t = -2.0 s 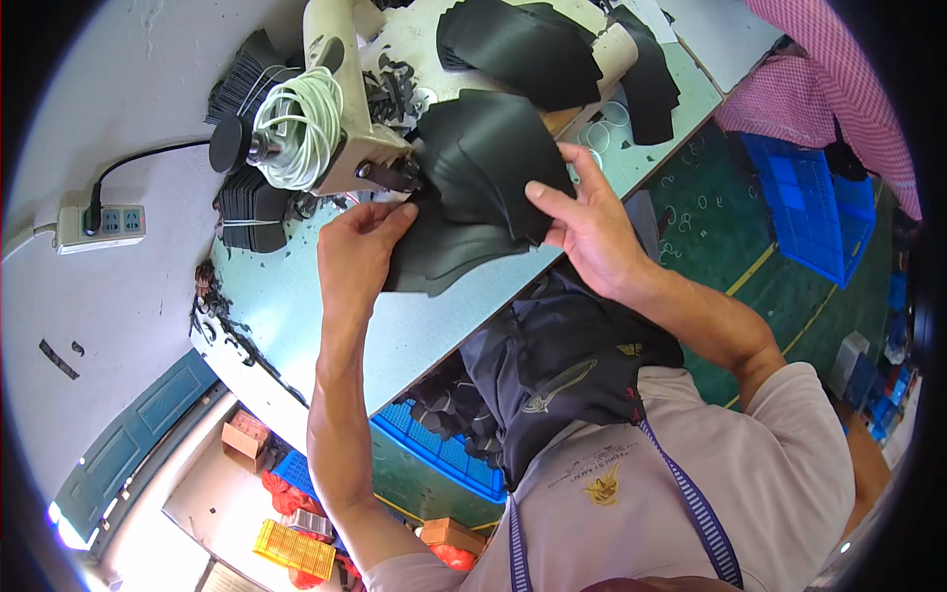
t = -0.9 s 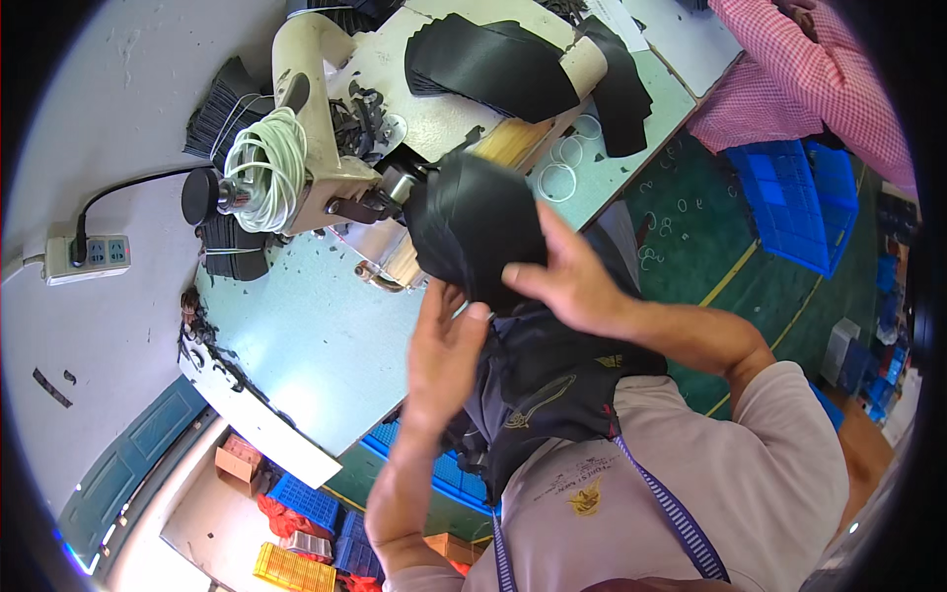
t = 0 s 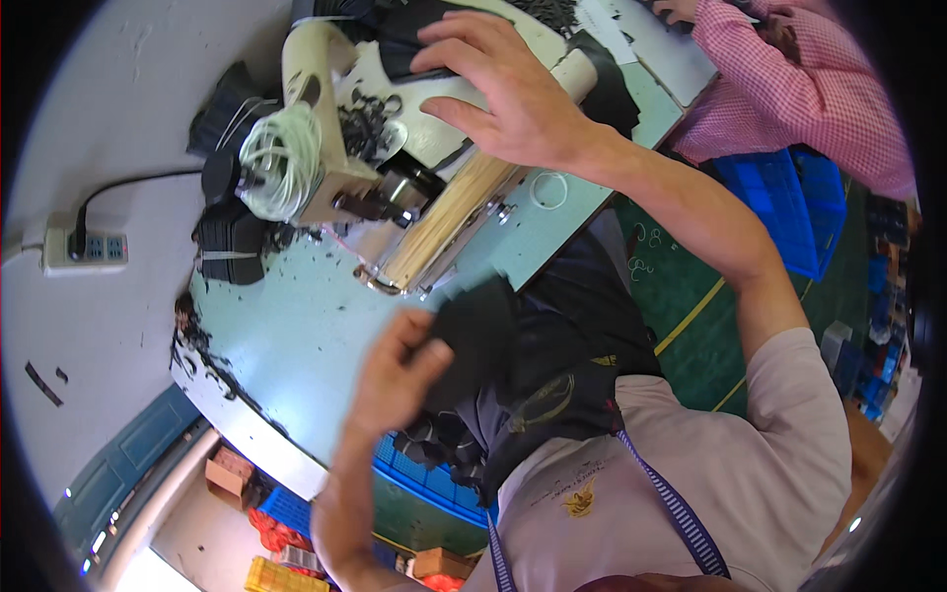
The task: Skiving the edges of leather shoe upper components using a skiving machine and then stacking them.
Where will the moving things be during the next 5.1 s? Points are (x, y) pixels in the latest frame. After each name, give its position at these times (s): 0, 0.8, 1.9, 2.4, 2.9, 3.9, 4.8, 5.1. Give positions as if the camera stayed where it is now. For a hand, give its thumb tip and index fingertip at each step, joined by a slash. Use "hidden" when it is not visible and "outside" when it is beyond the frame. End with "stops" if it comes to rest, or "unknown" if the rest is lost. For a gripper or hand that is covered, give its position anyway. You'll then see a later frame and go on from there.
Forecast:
small bunch of black leather pieces: (471, 340) (401, 274) (407, 267) (413, 261) (415, 256) (418, 239) (454, 118) (458, 51)
left hand: (447, 351)/(441, 321) (379, 261)/(376, 266) (382, 250)/(370, 255) (385, 242)/(370, 242) (383, 248)/(371, 251) (376, 255)/(374, 249) (469, 236)/(464, 223) (426, 50)/(430, 55)
right hand: (434, 101)/(429, 63) (468, 177)/(425, 153) (489, 163)/(455, 165) (497, 166)/(461, 168) (487, 161)/(429, 166) (471, 181)/(430, 178) (464, 108)/(427, 80) (438, 25)/(447, 19)

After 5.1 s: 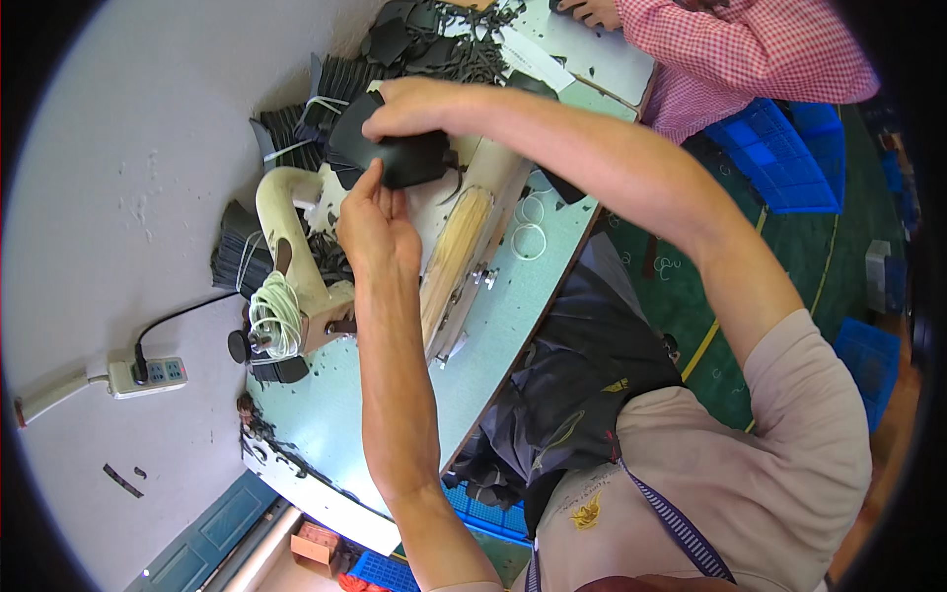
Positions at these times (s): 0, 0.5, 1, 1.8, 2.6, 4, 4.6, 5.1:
thick stack of black leather pieces: (370, 151) (417, 168) (409, 165) (458, 347) (520, 428) (557, 486) (496, 463) (521, 490)
fanned stack of black leather pieces: (539, 96) (539, 96) (546, 144) (558, 126) (527, 401) hidden hidden hidden
white rubber band: (528, 241) (528, 241) (528, 241) (528, 241) (528, 241) (528, 241) (540, 312) (548, 385)
left hand: (369, 165)/(379, 161) (435, 192)/(388, 149) (422, 188)/(376, 166) (461, 322)/(475, 297) (408, 428)/(467, 387) (548, 514)/(511, 432) (511, 536)/(521, 480) (524, 548)/(494, 446)
right hand: (372, 135)/(383, 121) (380, 132)/(380, 120) (535, 148)/(555, 106) (558, 141)/(567, 98) (533, 463)/(520, 483) (549, 325)/(536, 303) (550, 344)/(552, 333) (545, 382)/(533, 398)

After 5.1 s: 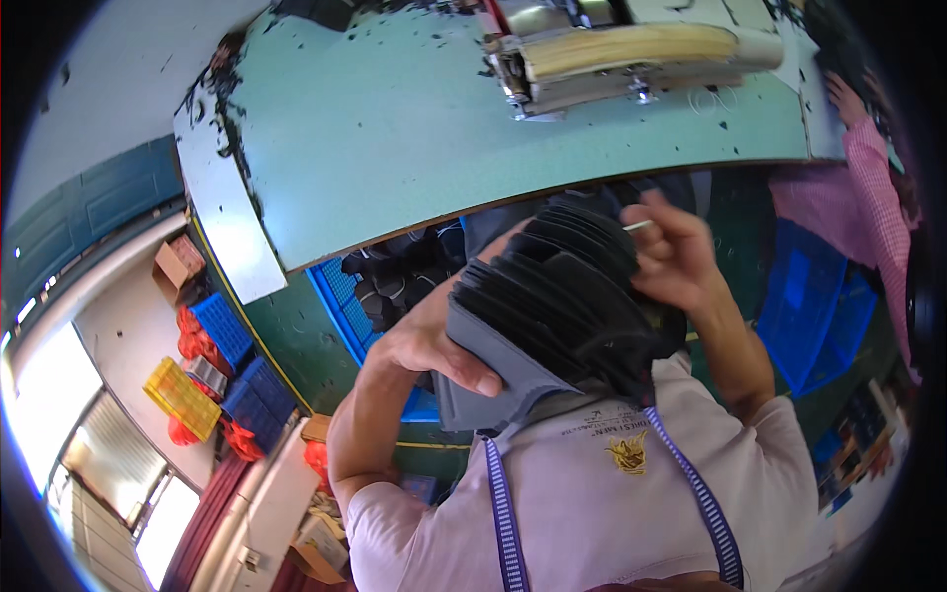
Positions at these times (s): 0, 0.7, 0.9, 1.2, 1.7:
thick stack of black leather pieces: (547, 311) (444, 273) (551, 344) (515, 279) (522, 307)
white rubber band: (636, 226) (569, 293) (513, 390) (510, 325) (440, 277)
left hand: (493, 397)/(525, 236) (418, 315)/(447, 217) (510, 395)/(579, 260) (486, 351)/(526, 229) (486, 299)/(433, 220)
right hand: (639, 221)/(603, 225) (695, 209)/(705, 216) (560, 174)/(583, 185) (728, 213)/(628, 103) (520, 427)/(454, 336)

